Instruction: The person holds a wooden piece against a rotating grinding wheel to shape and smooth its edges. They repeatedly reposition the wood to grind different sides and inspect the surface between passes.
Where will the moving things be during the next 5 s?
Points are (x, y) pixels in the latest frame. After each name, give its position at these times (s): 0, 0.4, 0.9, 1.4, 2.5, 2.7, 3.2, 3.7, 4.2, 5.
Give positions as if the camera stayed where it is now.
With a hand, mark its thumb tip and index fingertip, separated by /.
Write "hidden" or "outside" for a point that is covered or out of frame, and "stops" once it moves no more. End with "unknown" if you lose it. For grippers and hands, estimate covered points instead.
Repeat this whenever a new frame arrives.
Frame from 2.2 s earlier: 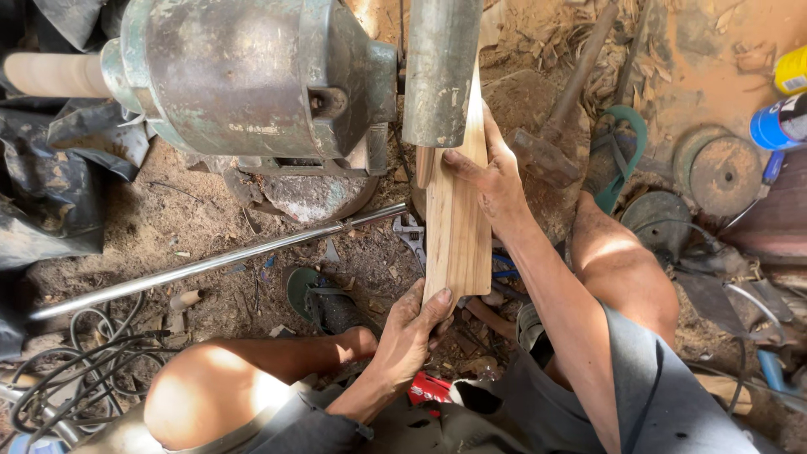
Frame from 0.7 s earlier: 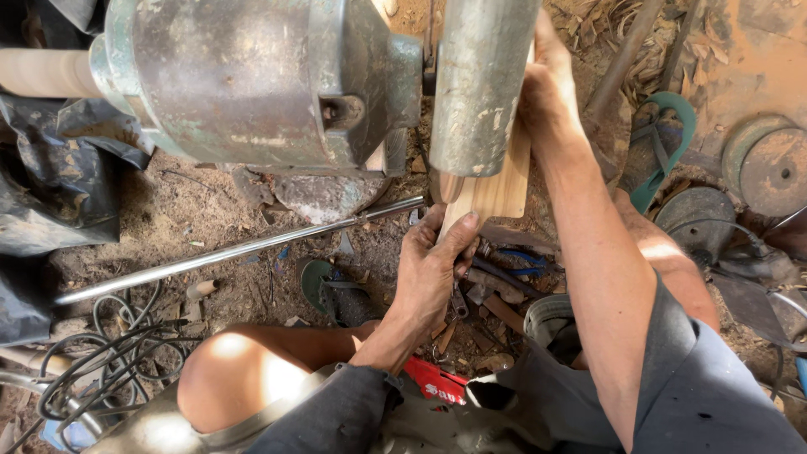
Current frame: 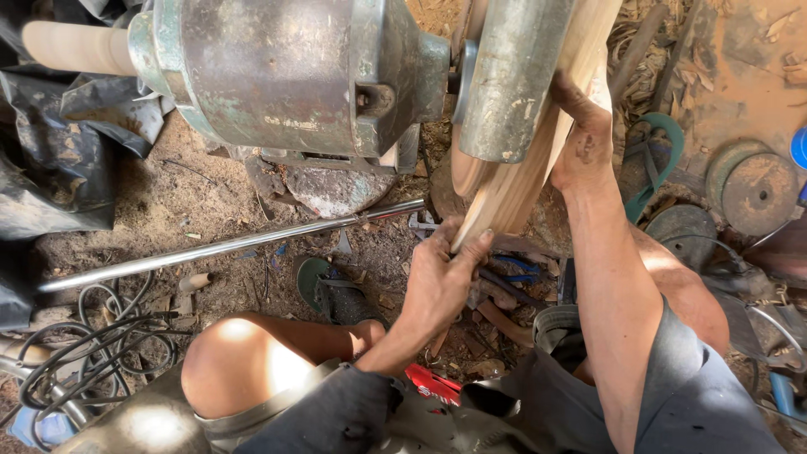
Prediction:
wooden knife sheath: (554, 113) (528, 166) (527, 157) (526, 152) (496, 176) (496, 180) (495, 199) (580, 200) (636, 211) (614, 254)
left hand: (486, 235)/(482, 228) (483, 209)/(487, 212) (482, 206)/(485, 210) (479, 216)/(483, 222) (467, 289)/(468, 291) (467, 301)/(467, 304) (475, 330)/(475, 328) (483, 356)/(481, 327) (539, 359)/(522, 305) (618, 344)/(666, 328)
right hand: (566, 76)/(541, 60) (541, 63)/(555, 3) (521, 59)/(537, 7) (506, 73)/(523, 25) (483, 149)/(501, 97) (480, 157)/(498, 109) (482, 189)/(498, 138) (625, 168)/(556, 165) (665, 191)/(606, 158) (587, 164)/(556, 200)

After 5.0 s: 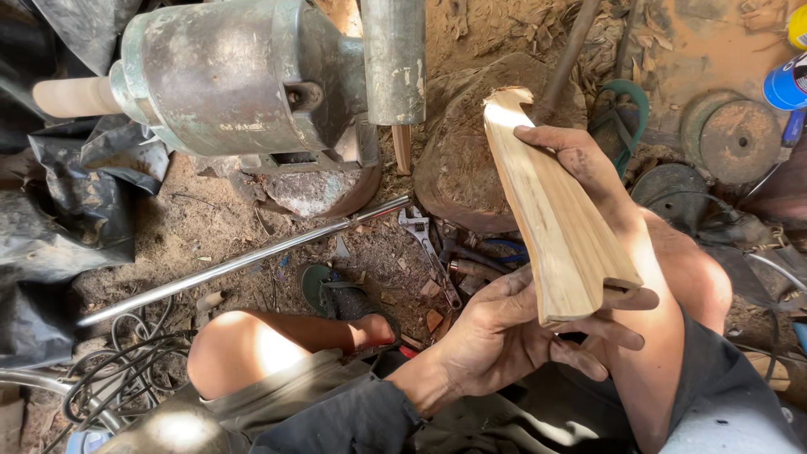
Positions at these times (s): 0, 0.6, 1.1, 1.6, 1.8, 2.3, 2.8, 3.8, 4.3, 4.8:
wooden knife sheath: (545, 202) (504, 122) (473, 105) (476, 120) (478, 120) (475, 114) (467, 130) (457, 181) (464, 217) (492, 209)
left hand: (537, 272)/(598, 261) (479, 238)/(497, 249) (440, 188)/(452, 199) (434, 189)/(445, 187) (435, 183)/(447, 184) (434, 177)/(445, 183) (433, 204)/(445, 208) (449, 294)/(459, 299) (482, 337)/(491, 339) (497, 339)/(466, 296)
right hand: (516, 127)/(500, 166) (505, 68)/(503, 47) (455, 65)/(468, 14) (449, 70)/(458, 18) (452, 67)/(458, 15) (449, 59)/(457, 9) (453, 76)/(460, 32) (439, 165)/(457, 114) (445, 208)/(453, 155) (496, 212)/(492, 163)

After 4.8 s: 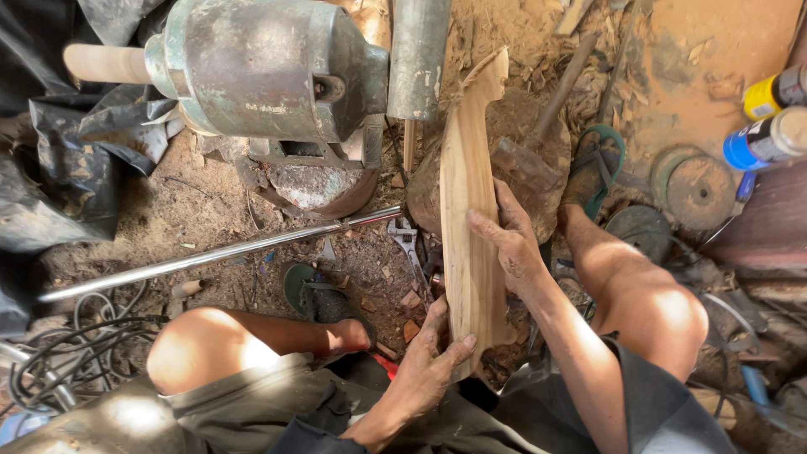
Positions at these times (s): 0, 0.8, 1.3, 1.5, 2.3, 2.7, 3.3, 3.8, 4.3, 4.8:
wooden knife sheath: (470, 214) (500, 192) (464, 222) (444, 219) (434, 181) (435, 180) (444, 222) (513, 204) (531, 206) (517, 225)
left hand: (468, 338)/(442, 298) (448, 331)/(428, 291) (469, 313)/(476, 300) (454, 300)/(468, 293) (429, 243)/(440, 244) (431, 237)/(441, 238) (458, 298)/(473, 295) (465, 331)/(439, 287) (441, 320)/(435, 293) (407, 312)/(399, 288)
right hand: (474, 212)/(472, 173) (558, 189)/(496, 158) (462, 180)/(462, 140) (436, 172)/(438, 129) (434, 128)/(438, 91) (433, 124)/(439, 88) (430, 173)/(434, 134) (505, 230)/(514, 148) (581, 195)/(552, 163) (591, 188)/(576, 169)

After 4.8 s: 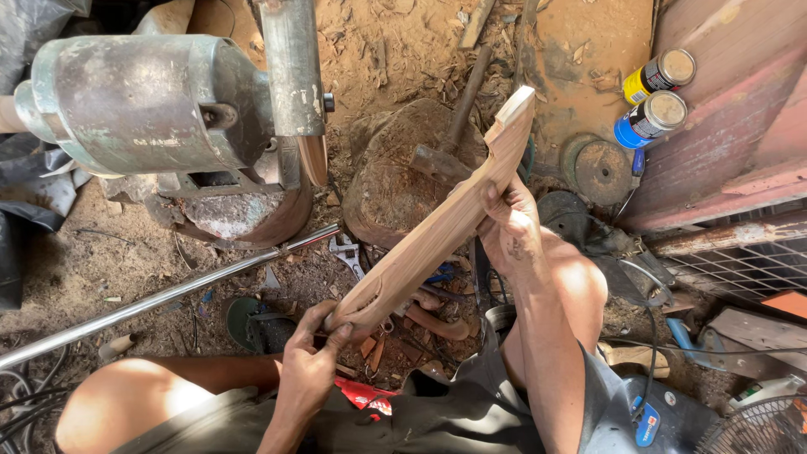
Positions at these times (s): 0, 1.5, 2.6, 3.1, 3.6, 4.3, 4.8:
wooden knife sheath: (439, 230) (347, 262) (247, 246) (150, 250) (153, 257) (145, 290) (197, 229)
left hand: (348, 329)/(339, 306) (284, 281)/(274, 270) (230, 282)/(232, 274) (77, 271)/(78, 255) (82, 284)/(94, 257) (27, 331)/(102, 266) (149, 273)/(142, 238)
right hand: (493, 189)/(481, 172) (435, 215)/(426, 197) (424, 246)/(412, 233) (376, 297)/(370, 290) (368, 293)/(360, 291) (376, 297)/(365, 291) (375, 289)/(371, 277)

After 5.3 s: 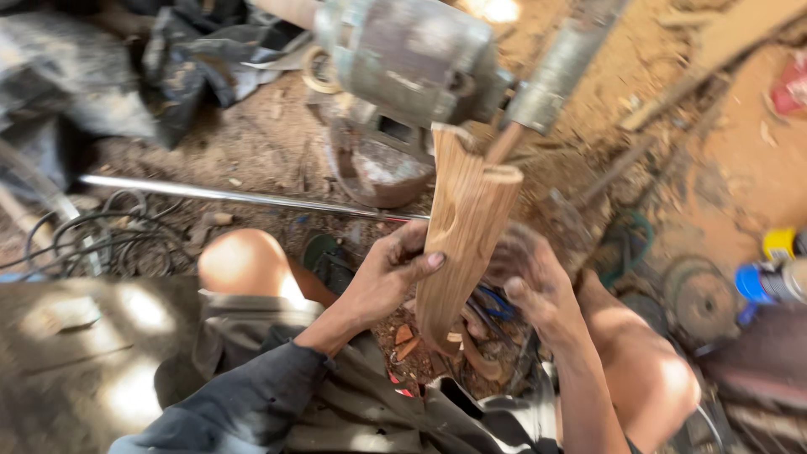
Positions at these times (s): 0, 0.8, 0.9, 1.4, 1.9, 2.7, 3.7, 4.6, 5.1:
wooden knife sheath: (460, 246) (452, 260) (454, 258) (458, 260) stops
left hand: (445, 258)/(453, 230) (465, 197)/(469, 199) (466, 198)/(468, 204) (464, 194)/(464, 193) (467, 190)/(460, 183) (469, 188)/(464, 184) (469, 191)/(466, 184) stops
right hand: (510, 286)/(508, 239) (478, 220)/(477, 210) (478, 220)/(477, 212) (480, 215)/(477, 207) (484, 213)/(481, 207) (486, 213)/(482, 205) (487, 214)/(484, 208) stops

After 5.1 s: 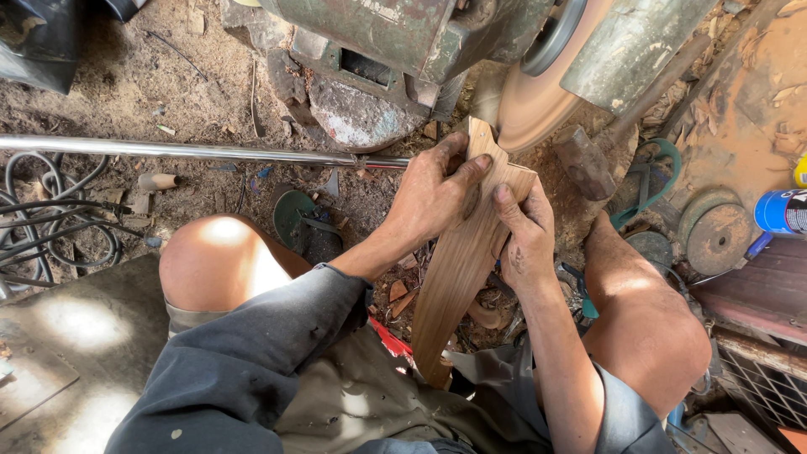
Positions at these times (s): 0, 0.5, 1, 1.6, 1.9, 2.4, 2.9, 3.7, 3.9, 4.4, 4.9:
wooden knife sheath: (467, 248) (468, 250) (468, 252) (467, 254) (466, 256) (453, 264) (498, 260) (462, 250) (464, 245) (469, 237) (469, 239)
left hand: (483, 161)/(470, 141) (485, 162)/(479, 148) (486, 166)/(477, 145) (489, 169)/(479, 149) (489, 172)/(481, 153) (476, 186)/(462, 164) (508, 207)/(517, 200) (468, 176)/(473, 167) (472, 170)/(476, 164) (480, 161)/(480, 158) (485, 163)/(487, 155)
right hand: (505, 188)/(500, 170) (507, 189)/(501, 173) (506, 193)/(501, 176) (509, 197)/(501, 181) (508, 199)/(502, 185) (487, 214)/(491, 202) (464, 276)/(501, 228) (452, 241)/(450, 222) (454, 234)/(455, 210) (462, 229)/(460, 194) (465, 230)/(464, 196)

